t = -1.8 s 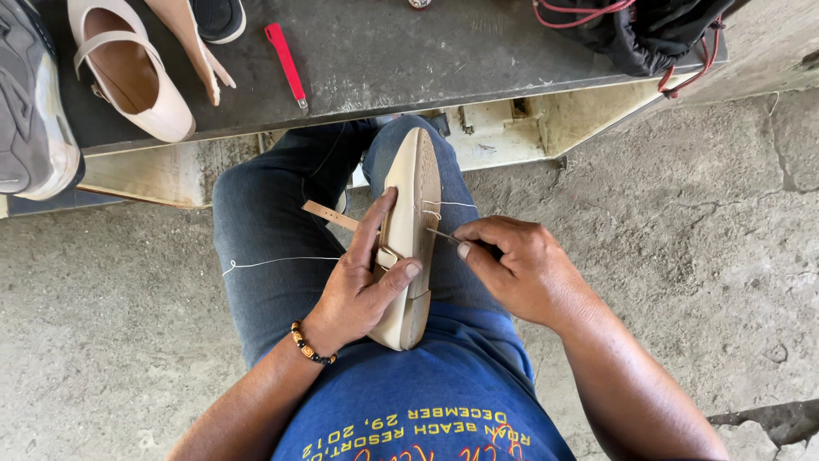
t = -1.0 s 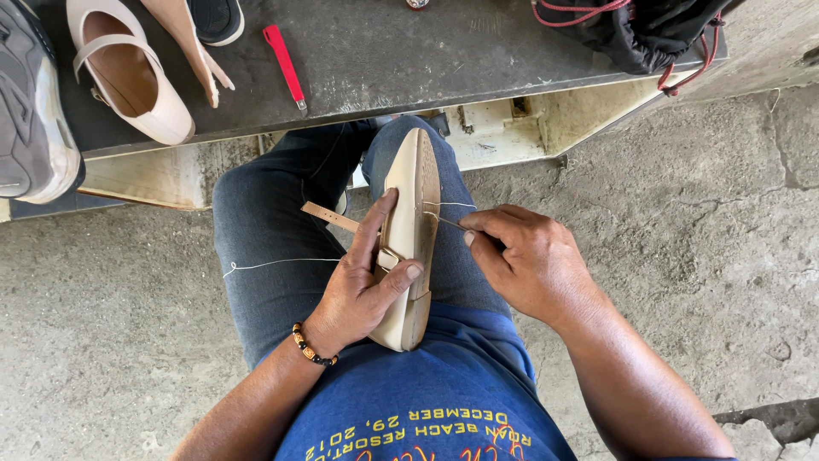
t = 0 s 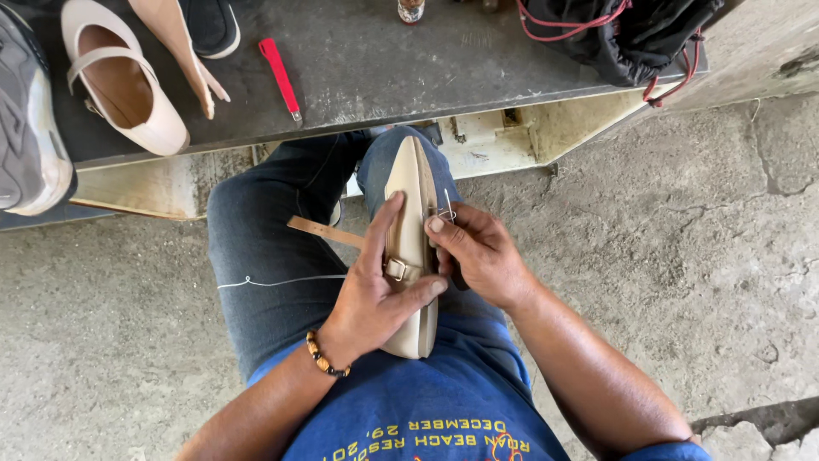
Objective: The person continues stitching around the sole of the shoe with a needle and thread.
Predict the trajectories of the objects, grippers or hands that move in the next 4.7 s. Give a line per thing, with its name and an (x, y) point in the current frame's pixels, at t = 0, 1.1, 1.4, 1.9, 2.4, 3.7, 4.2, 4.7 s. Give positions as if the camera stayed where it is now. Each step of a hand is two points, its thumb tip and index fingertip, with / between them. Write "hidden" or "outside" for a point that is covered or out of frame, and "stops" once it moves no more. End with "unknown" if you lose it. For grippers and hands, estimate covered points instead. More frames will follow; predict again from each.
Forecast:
stitching awl needle: (450, 215) (443, 219) (436, 219) (447, 216) (446, 214) (490, 242) (459, 215) (460, 211)
white thread: (442, 214) (314, 236) (432, 221) (429, 211) (430, 210) (448, 221) (433, 215) (437, 216)
left hand: (441, 282)/(395, 190) (231, 249)/(229, 228) (409, 272)/(365, 190) (410, 258)/(381, 188) (411, 261)/(384, 191) (408, 261)/(382, 195) (409, 265)/(385, 214) (401, 260)/(383, 268)
right hand: (432, 222)/(435, 244) (408, 248)/(436, 239) (430, 232)/(439, 239) (452, 226)/(445, 215) (456, 219)/(444, 209) (490, 236)/(464, 236) (450, 228)/(445, 191) (429, 234)/(444, 210)

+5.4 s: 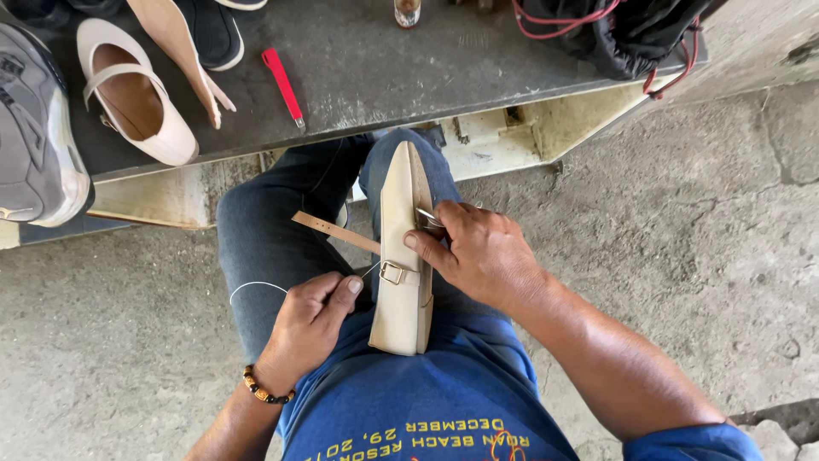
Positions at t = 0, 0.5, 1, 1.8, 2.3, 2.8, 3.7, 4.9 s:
cream buckle flat shoe with tan sole: (403, 250) (387, 301) (391, 300) (388, 292) (388, 294) (388, 293) (373, 300) (384, 306)
stitching awl needle: (431, 218) (473, 226) (445, 264) (433, 271) (431, 263) (432, 262) (432, 267) (421, 262)
white thread: (369, 270) (450, 230) (443, 285) (424, 244) (420, 243) (421, 244) (430, 275) (428, 279)
left hand: (355, 279)/(352, 310) (402, 283)/(405, 274) (394, 293)/(400, 270) (377, 283)/(392, 261) (380, 287)/(395, 261) (380, 287)/(394, 262) (341, 301)/(386, 285) (410, 269)/(401, 273)
right hand: (413, 235)/(440, 230) (482, 231)/(470, 221) (465, 279)/(441, 251) (453, 283)/(430, 260) (451, 277)/(428, 254) (453, 274)/(429, 254) (461, 282)/(431, 258) (448, 274)/(420, 262)

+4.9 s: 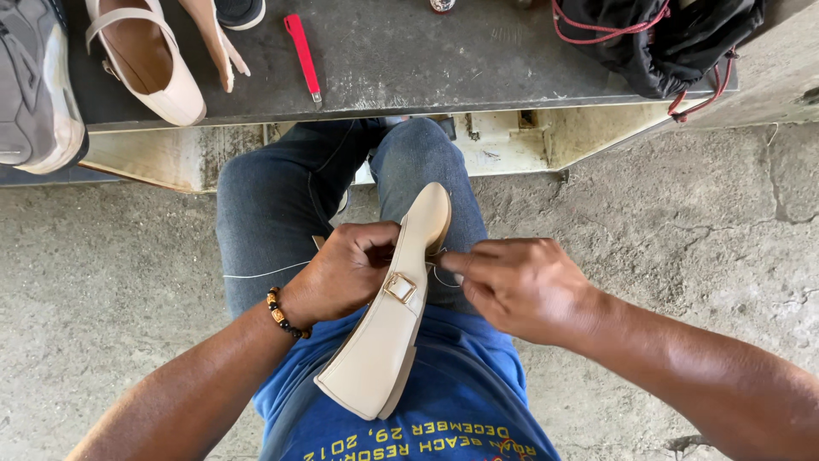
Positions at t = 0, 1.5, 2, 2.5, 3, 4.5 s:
cream buckle flat shoe with tan sole: (393, 301) (422, 251) (415, 246) (416, 244) (424, 242) (418, 239)
stitching awl needle: (438, 261) (459, 230) (515, 243) (456, 232) (467, 229) (455, 254)
white thread: (442, 279) (295, 272) (473, 234) (342, 223) (457, 225) (444, 245)
left hand: (423, 266)/(414, 270) (425, 255)/(431, 237) (421, 255)/(406, 190) (273, 223)/(284, 194) (424, 281)/(406, 207) (409, 279)/(399, 209)
right hand: (465, 277)/(436, 261) (457, 238)/(469, 249) (515, 255)/(504, 265) (421, 264)/(449, 256) (476, 241)/(467, 231) (464, 263)/(457, 254)

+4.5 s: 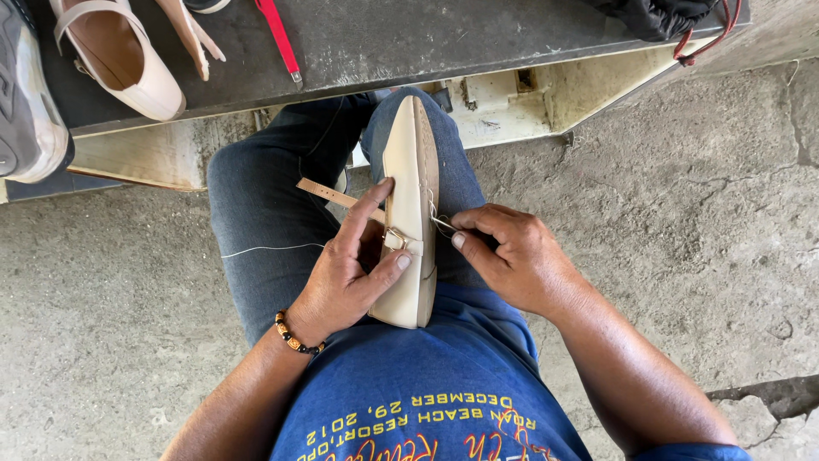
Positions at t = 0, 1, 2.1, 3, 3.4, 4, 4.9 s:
left hand: (403, 255)/(387, 185) (410, 258)/(402, 222) (410, 256)/(381, 167) (404, 254)/(391, 177) (404, 254)/(390, 176) (412, 261)/(390, 186) (427, 256)/(416, 241)
right hand: (457, 235)/(450, 226) (449, 235)/(442, 237) (464, 221)/(453, 211) (462, 225)/(453, 215) (462, 227)/(450, 216) (460, 242)/(448, 230) (440, 236)/(443, 231)

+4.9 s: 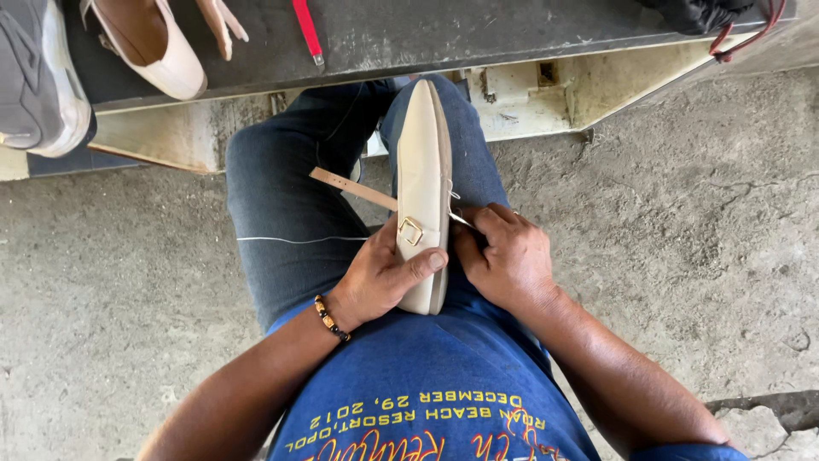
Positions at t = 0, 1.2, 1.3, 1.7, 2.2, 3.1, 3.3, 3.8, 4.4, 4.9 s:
stitching awl needle: (462, 222) (470, 206) (470, 204) (468, 199) (468, 196) (751, 178) (765, 169) (462, 167) (475, 167) (480, 185)
white thread: (456, 207) (459, 203) (461, 201) (457, 188) (455, 192) (557, 163) (446, 74) (450, 181) (457, 184) (469, 180)
left hand: (446, 248)/(435, 232) (435, 256)/(427, 254) (435, 256)/(427, 254) (435, 255)/(428, 255) (435, 255)/(427, 257) (436, 260)/(435, 254) (437, 259)/(434, 254) (442, 257)/(433, 252) (442, 256)/(433, 253) (437, 258)/(428, 257)
right hand: (459, 229)/(462, 223) (490, 221)/(479, 206) (492, 219)/(478, 204) (480, 210)/(466, 197) (484, 199)/(469, 189) (720, 226)/(687, 239) (740, 188)/(721, 183) (471, 163)/(463, 159) (477, 202)/(490, 230) (451, 205)/(474, 170)

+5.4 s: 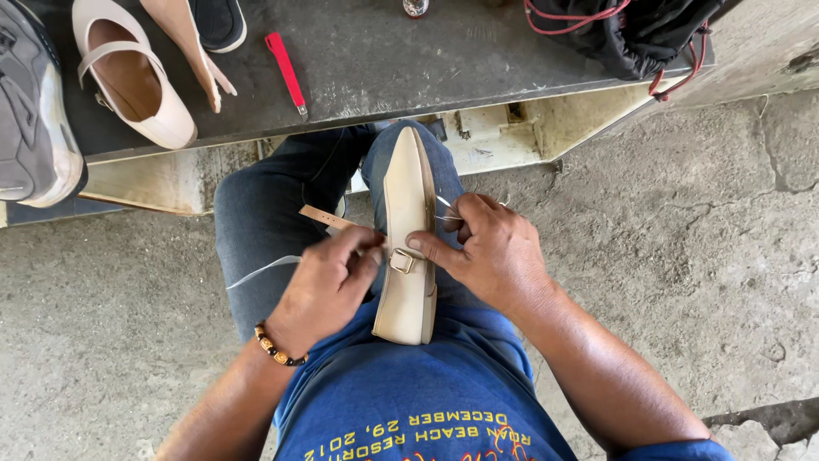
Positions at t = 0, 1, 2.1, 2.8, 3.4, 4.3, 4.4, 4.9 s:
cream buckle flat shoe with tan sole: (409, 236) (392, 274) (394, 270) (400, 275) (392, 276) (399, 266) (398, 268) (394, 272)
stitching awl needle: (449, 206) (481, 230) (428, 257) (440, 253) (444, 257) (428, 242) stops
white thread: (301, 259) (438, 235) (440, 237) (448, 239) (452, 238) (443, 231) (441, 233) (264, 293)
left hand: (380, 255)/(386, 243) (390, 295)/(393, 272) (384, 291)/(391, 260) (367, 286)/(403, 262) (410, 267)/(411, 252) (415, 256)/(405, 256) (417, 259)/(404, 256) (398, 260)/(383, 233)
right hand: (414, 239)/(455, 230) (486, 249)/(466, 274) (450, 274)/(428, 248) (472, 268)/(443, 249) (470, 270)/(444, 252) (464, 248)/(431, 247) (458, 250)/(429, 251) (440, 246)/(427, 247)

